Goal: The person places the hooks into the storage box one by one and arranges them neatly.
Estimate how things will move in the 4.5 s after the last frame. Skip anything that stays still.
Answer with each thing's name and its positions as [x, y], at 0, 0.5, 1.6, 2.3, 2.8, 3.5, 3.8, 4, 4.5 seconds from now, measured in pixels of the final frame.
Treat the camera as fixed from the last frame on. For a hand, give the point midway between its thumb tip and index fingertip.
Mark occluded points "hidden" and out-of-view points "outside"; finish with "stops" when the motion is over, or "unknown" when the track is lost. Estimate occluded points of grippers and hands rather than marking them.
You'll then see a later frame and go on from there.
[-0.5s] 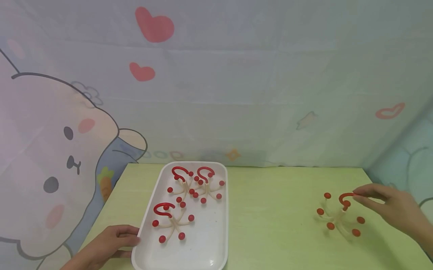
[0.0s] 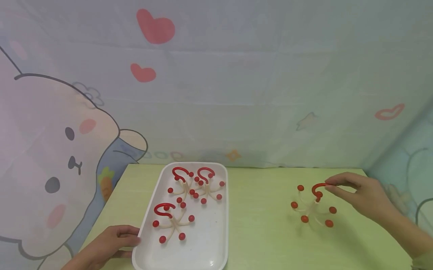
cream multi-arm hanger with red hook and ball tips: [314, 205] [283, 201] [232, 203] [210, 213] [205, 218] [203, 224] stops
right hand: [318, 183] [286, 177] [231, 179] [207, 189] [201, 195] [200, 203] [200, 205] stops

